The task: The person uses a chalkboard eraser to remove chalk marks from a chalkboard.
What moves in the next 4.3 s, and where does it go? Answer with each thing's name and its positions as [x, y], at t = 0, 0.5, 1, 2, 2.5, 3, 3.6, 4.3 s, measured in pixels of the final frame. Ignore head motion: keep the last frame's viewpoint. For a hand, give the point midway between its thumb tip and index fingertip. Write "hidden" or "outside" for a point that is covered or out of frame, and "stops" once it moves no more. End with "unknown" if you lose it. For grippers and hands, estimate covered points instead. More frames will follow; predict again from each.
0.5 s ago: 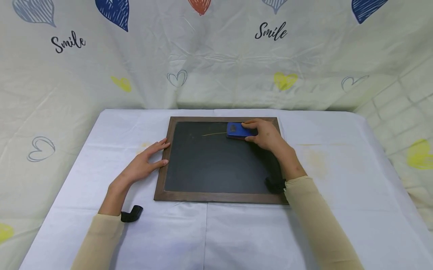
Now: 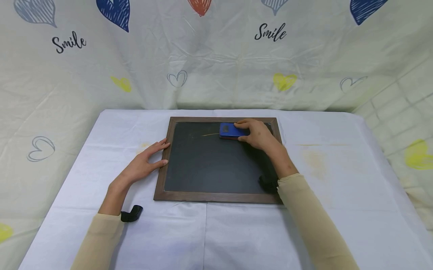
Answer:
blue chalkboard eraser: [234, 131] [224, 131] [213, 131] [195, 133] [194, 133] [198, 133] [203, 133] [215, 133]
right hand: [242, 131] [232, 131] [221, 131] [202, 132] [202, 132] unknown

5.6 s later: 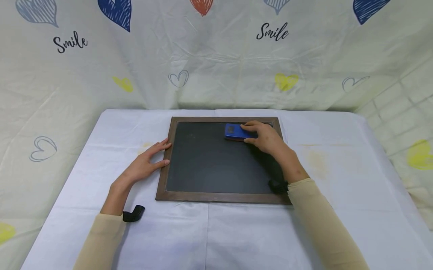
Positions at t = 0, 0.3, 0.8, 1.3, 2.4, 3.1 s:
blue chalkboard eraser: [239, 133] [245, 133] [255, 132] [256, 132] [302, 133] hidden
right hand: [249, 133] [255, 132] [263, 133] [265, 132] [309, 136] unknown

